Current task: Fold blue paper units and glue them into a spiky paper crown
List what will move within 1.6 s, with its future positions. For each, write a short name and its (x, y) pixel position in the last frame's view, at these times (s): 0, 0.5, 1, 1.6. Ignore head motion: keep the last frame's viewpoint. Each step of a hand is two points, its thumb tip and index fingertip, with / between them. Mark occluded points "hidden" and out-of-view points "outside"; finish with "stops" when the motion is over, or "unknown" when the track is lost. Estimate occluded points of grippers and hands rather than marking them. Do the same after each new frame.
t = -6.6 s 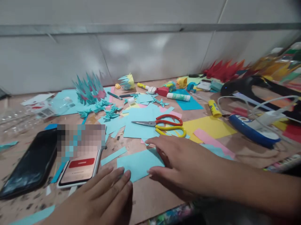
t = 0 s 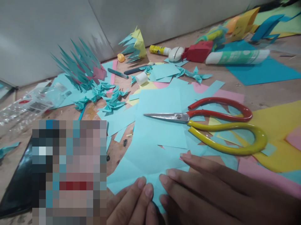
creased light blue paper sheet: (143, 172) (143, 180) (147, 185) hidden
right hand: (181, 198)/(169, 190) (184, 208)/(169, 199) outside/(155, 194) unknown

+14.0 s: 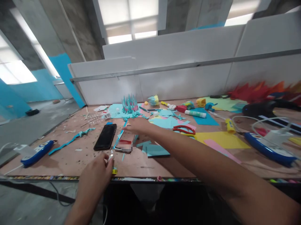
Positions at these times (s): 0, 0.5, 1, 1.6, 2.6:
black smartphone: (106, 137) (106, 137) (107, 137) (108, 136) (114, 131)
white charging cable: (111, 157) (100, 150) (100, 150) (102, 149) (105, 149)
left hand: (111, 157)/(110, 161) (99, 149)/(99, 154) (99, 148)/(99, 153) (103, 147)/(100, 145) (120, 127)/(112, 124)
right hand: (122, 130)/(127, 125) (101, 126)/(102, 123) unknown

